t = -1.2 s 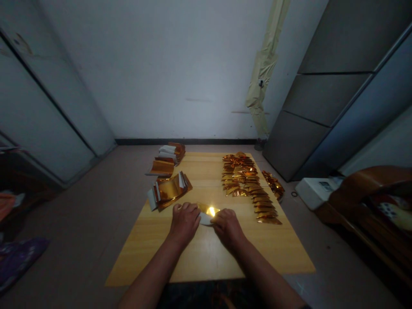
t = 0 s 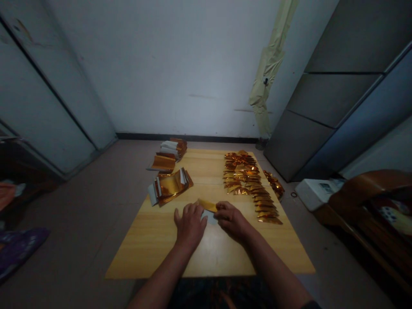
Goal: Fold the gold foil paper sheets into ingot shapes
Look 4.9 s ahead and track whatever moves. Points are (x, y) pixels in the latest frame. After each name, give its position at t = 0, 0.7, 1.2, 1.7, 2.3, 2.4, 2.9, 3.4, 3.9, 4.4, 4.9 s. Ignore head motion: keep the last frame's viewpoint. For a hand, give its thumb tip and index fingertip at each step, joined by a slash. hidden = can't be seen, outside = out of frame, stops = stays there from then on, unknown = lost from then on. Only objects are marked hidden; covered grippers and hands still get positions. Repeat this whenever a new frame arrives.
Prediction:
left hand: (203, 217)/(204, 211) (201, 215)/(206, 209) (206, 218)/(208, 208) (203, 219)/(207, 210) (205, 216)/(207, 210) (205, 215)/(207, 210) (205, 215)/(207, 209) (205, 214)/(207, 209) (202, 208)/(208, 205) (198, 209)/(207, 205) (201, 219)/(209, 212)
right hand: (220, 219)/(214, 219) (213, 223)/(212, 222) (213, 214)/(212, 219) (214, 212)/(212, 217) (214, 211)/(214, 215) (214, 211)/(214, 215) (215, 212)/(214, 214) (219, 212)/(213, 213) (210, 220)/(208, 215) stops

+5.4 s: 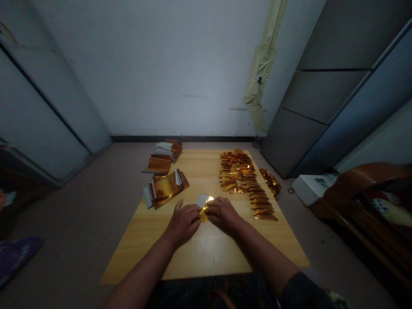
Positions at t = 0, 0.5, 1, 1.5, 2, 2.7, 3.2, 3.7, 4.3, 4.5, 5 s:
right hand: (207, 217)/(204, 215) (207, 214)/(204, 212) (208, 220)/(203, 213) (210, 220)/(203, 216) (203, 219)/(201, 218) (205, 210)/(207, 215) (205, 209)/(204, 210) (206, 209)/(204, 210) (207, 209)/(205, 211) (210, 208)/(206, 211) (211, 210)/(207, 209)

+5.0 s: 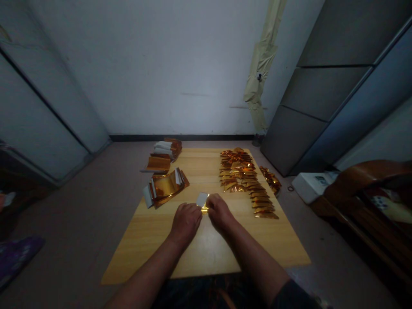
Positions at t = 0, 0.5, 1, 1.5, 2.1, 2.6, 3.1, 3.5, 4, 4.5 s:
left hand: (201, 214)/(203, 215) (193, 206)/(196, 207) (194, 210)/(198, 210) (198, 211)/(200, 210) (199, 210)/(199, 212) (199, 212)/(200, 210) (198, 210)/(200, 211) (198, 214)/(204, 210) (192, 219)/(203, 210) (193, 221)/(202, 214)
right hand: (212, 209)/(208, 208) (202, 222)/(200, 224) (203, 221)/(203, 222) (203, 215)/(203, 218) (206, 211)/(204, 214) (205, 209)/(203, 212) (208, 212)/(206, 212) (209, 208)/(208, 211) (208, 205)/(208, 207) (206, 205)/(209, 206)

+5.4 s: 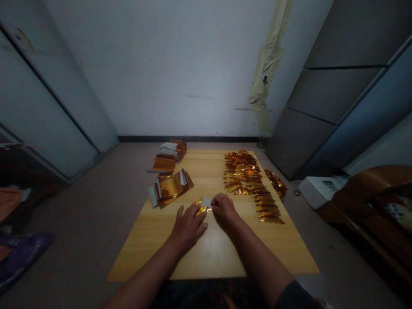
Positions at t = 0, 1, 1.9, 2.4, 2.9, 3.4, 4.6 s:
left hand: (203, 224)/(207, 213) (199, 211)/(204, 209) (201, 214)/(202, 213) stops
right hand: (217, 207)/(213, 206) (209, 225)/(205, 224) (206, 215)/(201, 217) (206, 212)/(202, 214) (207, 210)/(204, 211) (208, 212)/(209, 212) (213, 212)/(207, 204)

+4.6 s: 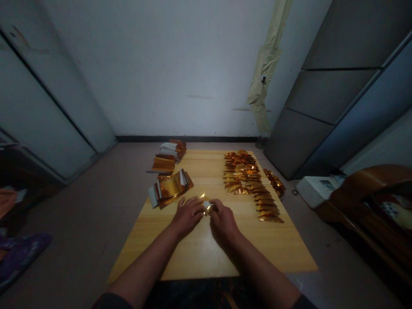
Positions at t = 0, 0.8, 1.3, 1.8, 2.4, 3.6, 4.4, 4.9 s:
left hand: (202, 214)/(207, 212) (200, 216)/(208, 211) (201, 213)/(209, 206) (203, 213)/(207, 207) (207, 213)/(210, 211) (205, 209)/(206, 212) (200, 203)/(204, 194) (200, 202)/(203, 193)
right hand: (213, 212)/(207, 204) (214, 218)/(211, 217) (213, 218)/(208, 215) (209, 217)/(210, 213) (213, 212)/(214, 211) (212, 213)/(214, 211) (216, 201)/(214, 200) (216, 199)/(216, 200)

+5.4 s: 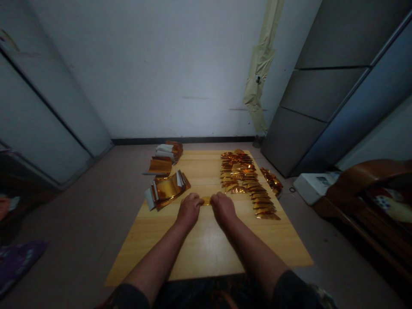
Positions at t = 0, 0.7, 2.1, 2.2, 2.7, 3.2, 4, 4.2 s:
gold foil paper sheet: (206, 201) (207, 200) (207, 201) (208, 201) (202, 201) (205, 201) (199, 203) (198, 203)
left hand: (199, 203)/(205, 202) (205, 203)/(204, 207) (199, 209)/(202, 208) (199, 208)/(203, 208) (199, 209)/(201, 209) (197, 212)/(203, 207) (196, 212)/(198, 208) (196, 212)/(198, 207)
right hand: (213, 201)/(213, 203) (213, 201)/(213, 205) (217, 199)/(215, 201) (220, 198)/(217, 199) (205, 201)/(204, 198) (215, 198)/(212, 197) (204, 201)/(201, 200) (200, 205)/(200, 199)

